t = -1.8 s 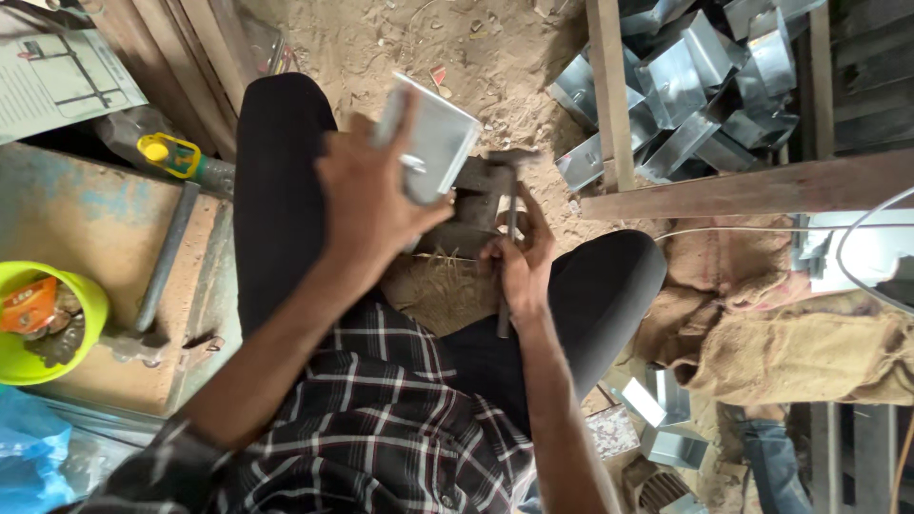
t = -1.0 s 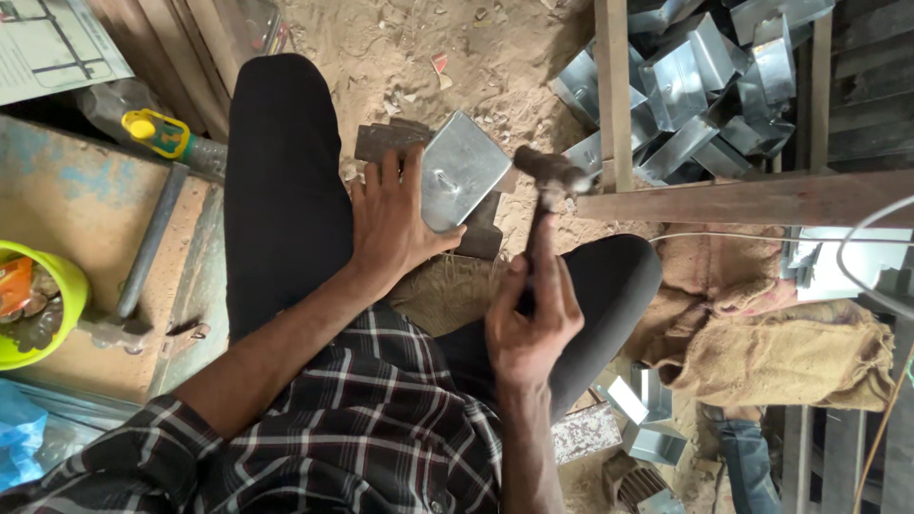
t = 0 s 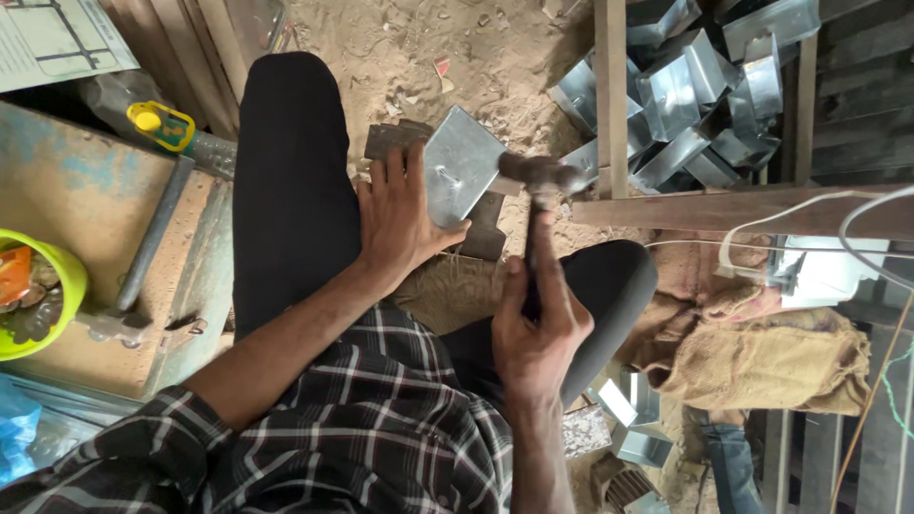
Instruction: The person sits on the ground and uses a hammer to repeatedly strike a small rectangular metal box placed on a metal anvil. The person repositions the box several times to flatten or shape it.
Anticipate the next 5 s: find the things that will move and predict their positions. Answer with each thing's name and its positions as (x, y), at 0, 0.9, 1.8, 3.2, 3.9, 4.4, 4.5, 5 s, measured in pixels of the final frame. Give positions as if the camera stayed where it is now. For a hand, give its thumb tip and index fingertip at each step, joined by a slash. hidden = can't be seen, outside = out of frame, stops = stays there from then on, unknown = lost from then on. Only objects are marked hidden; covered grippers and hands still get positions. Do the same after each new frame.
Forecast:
ball-peen hammer: (540, 226) (469, 205) (496, 262) stops
left hand: (463, 230)/(417, 143) (465, 230)/(415, 142) (457, 223)/(405, 147) (454, 226)/(403, 153) (452, 228)/(400, 152) (453, 225)/(401, 154) (454, 225)/(402, 151) (459, 224)/(407, 146)
right hand: (516, 265)/(543, 225) (477, 234)/(479, 189) (524, 243)/(544, 223) outside/(900, 378) (895, 427)/(881, 396) (869, 423)/(864, 397) (872, 424)/(869, 398) (601, 324)/(619, 290)

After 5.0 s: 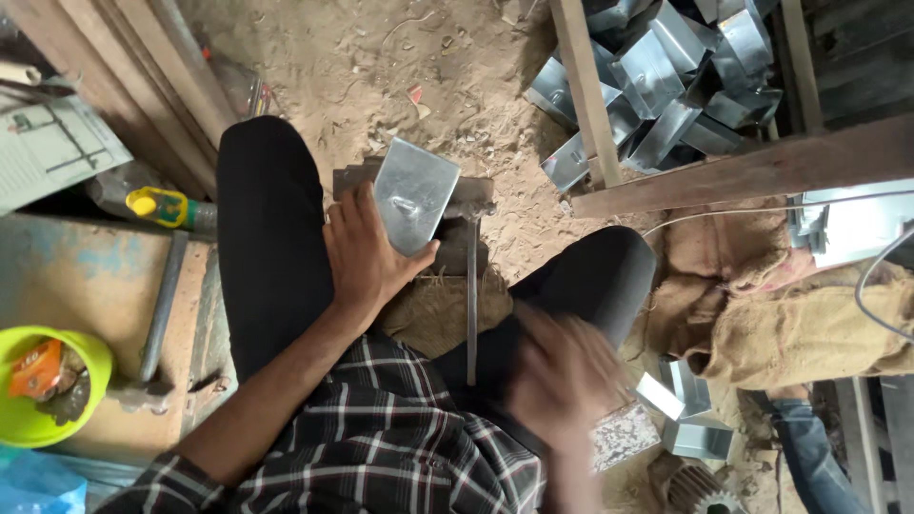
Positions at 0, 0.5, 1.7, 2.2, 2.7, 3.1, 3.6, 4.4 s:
ball-peen hammer: (473, 286) (470, 277) (488, 183) (496, 231) (458, 258) (456, 295) stops
plain sheet-metal box: (411, 197) (410, 206) (436, 214) (428, 230) (366, 205) (393, 206) (649, 80) hidden
left hand: (434, 247)/(367, 184) (420, 228)/(359, 182) (445, 247)/(416, 199) (410, 208)/(414, 205) (365, 202)/(362, 192) (397, 215)/(392, 190) (437, 218)/(429, 176) (463, 259)/(459, 197)
right hand: (567, 325)/(581, 288) (459, 278)/(483, 238) (484, 235)/(491, 198) (488, 253)/(508, 214) (454, 263)/(473, 225) (416, 309)/(461, 230) (721, 218)/(687, 170) (584, 293)/(604, 294)

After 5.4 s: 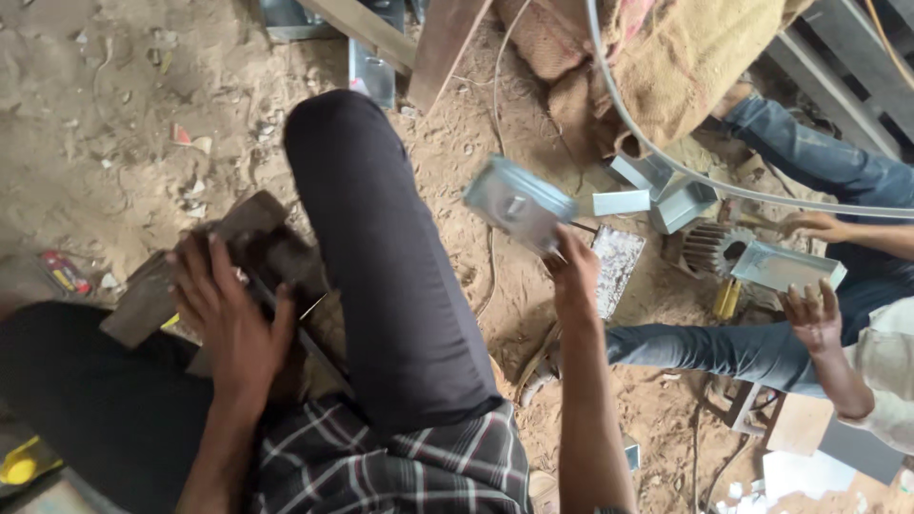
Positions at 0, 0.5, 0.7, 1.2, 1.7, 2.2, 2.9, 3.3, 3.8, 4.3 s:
ball-peen hammer: (307, 343) (307, 343) (307, 343) (307, 343) (285, 301) (253, 262) (177, 237) (266, 226) (267, 286) (267, 270)
sheet-metal box with black lettering: (520, 204) (419, 219) (222, 141) (143, 176) (118, 324) (193, 275) (187, 274) (184, 277) (188, 331) (212, 321)
left hand: (288, 286)/(214, 237) (280, 305)/(270, 269) (254, 321)/(250, 287) (138, 334)/(153, 297) (134, 315)/(100, 310) (234, 296)/(162, 285) (228, 299)/(158, 288) (229, 298)/(161, 278) (143, 328)/(192, 291) (147, 324)/(201, 285)
right hand: (560, 226)/(550, 227) (505, 296)/(488, 229) (286, 220)/(321, 166) (239, 259)/(204, 245) (275, 319)/(265, 243) (280, 295)/(244, 249) (225, 283)/(147, 270) (271, 277)/(272, 230) (211, 362)/(243, 274) (218, 340)/(242, 269)

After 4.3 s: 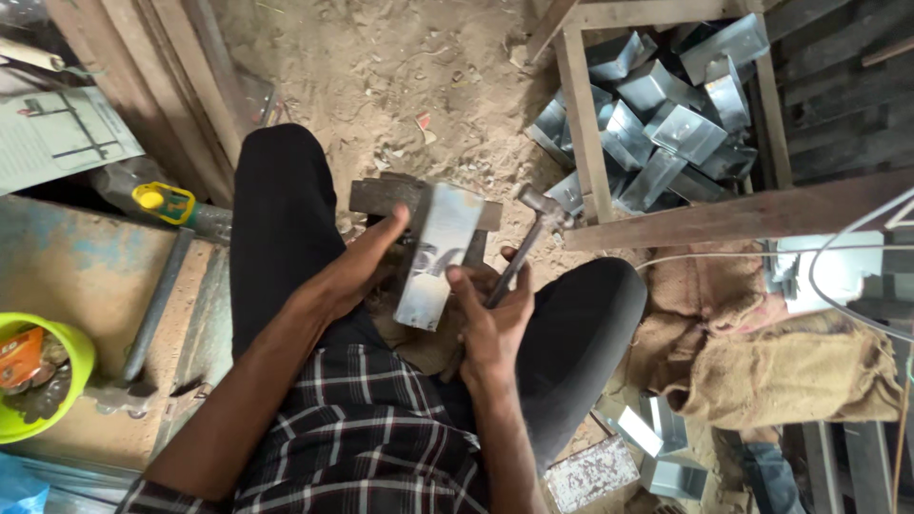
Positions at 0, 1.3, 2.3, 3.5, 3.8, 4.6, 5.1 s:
ball-peen hammer: (514, 264) (572, 202) (502, 254) (515, 230) (493, 213) (560, 230) (485, 208)
sheet-metal box with black lettering: (438, 256) (427, 239) (417, 236) (422, 236) (420, 234) (435, 211) (440, 218)
left hand: (416, 222)/(425, 226) (449, 230)/(399, 214) (428, 220)/(379, 217) (416, 247)/(416, 240) (454, 304)/(451, 290) (432, 248)/(407, 213) (432, 257)/(412, 217)
right hand: (457, 273)/(496, 249) (551, 251)/(571, 207) (479, 277)/(503, 246) (492, 242)/(514, 227) (466, 227)/(489, 211) (547, 267)/(562, 215) (502, 266)/(493, 204)

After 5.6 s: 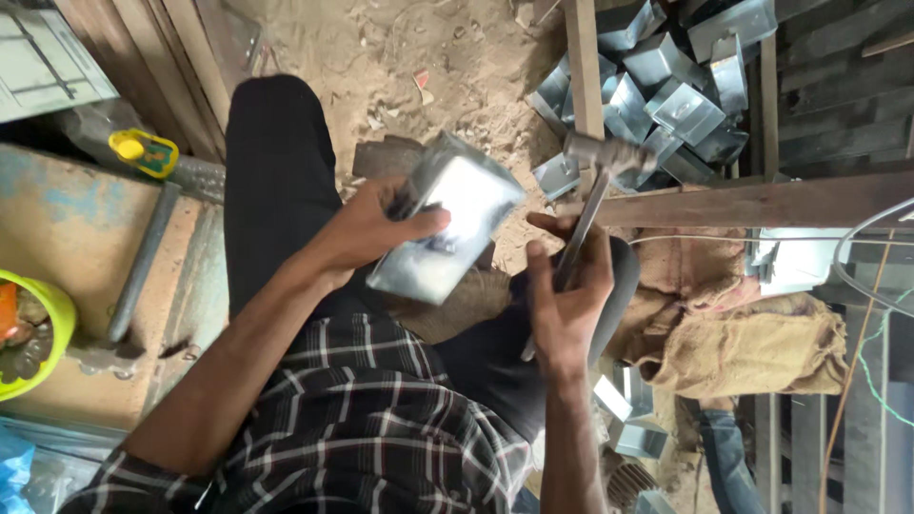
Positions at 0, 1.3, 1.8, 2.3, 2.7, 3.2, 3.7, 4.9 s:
ball-peen hammer: (577, 236) (571, 210) (593, 209) (604, 178) (578, 179) (545, 210) (490, 212) (493, 225)
sheet-metal box with black lettering: (447, 218) (433, 214) (437, 215) (437, 216) (438, 219) (422, 185) (399, 89) (388, 173)
left hand: (443, 221)/(439, 211) (447, 208)/(405, 193) (452, 212)/(409, 196) (451, 211)/(405, 196) (452, 214)/(412, 200) (438, 179)/(383, 123) (416, 64)/(347, 1) (334, 141)/(428, 137)
right hand: (537, 243)/(559, 219) (552, 245)/(580, 206) (573, 245)/(602, 207) (572, 222)/(598, 177) (556, 221)/(576, 171) (529, 238)/(560, 201) (495, 240)/(501, 239) (498, 227)/(484, 246)

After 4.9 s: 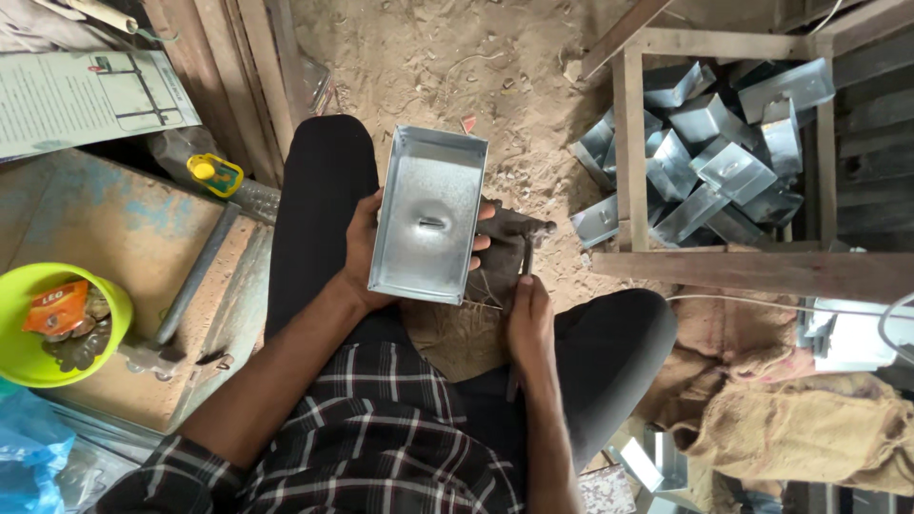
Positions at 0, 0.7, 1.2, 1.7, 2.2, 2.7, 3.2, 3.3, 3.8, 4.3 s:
ball-peen hammer: (526, 271) (519, 291) (548, 281) (654, 326) (656, 298) (572, 282) (554, 257) (613, 263) (612, 269) (562, 274)
sheet-metal box with black lettering: (428, 214) (460, 224) (465, 225) (465, 228) (476, 211) (483, 235) stops
left hand: (381, 181)/(470, 183) (449, 243)/(425, 167) (427, 258)/(462, 244) (471, 257)/(440, 193) (473, 272)/(442, 186) (459, 287)/(432, 211) stops
right hand: (530, 274)/(515, 291) (528, 276)/(511, 293) (554, 277)/(530, 288) (585, 296)/(581, 276) (642, 313)/(611, 324) (571, 309)/(560, 317) (547, 294)/(536, 299) (572, 295)/(559, 295) (555, 302)/(546, 302) (542, 305)/(531, 305)

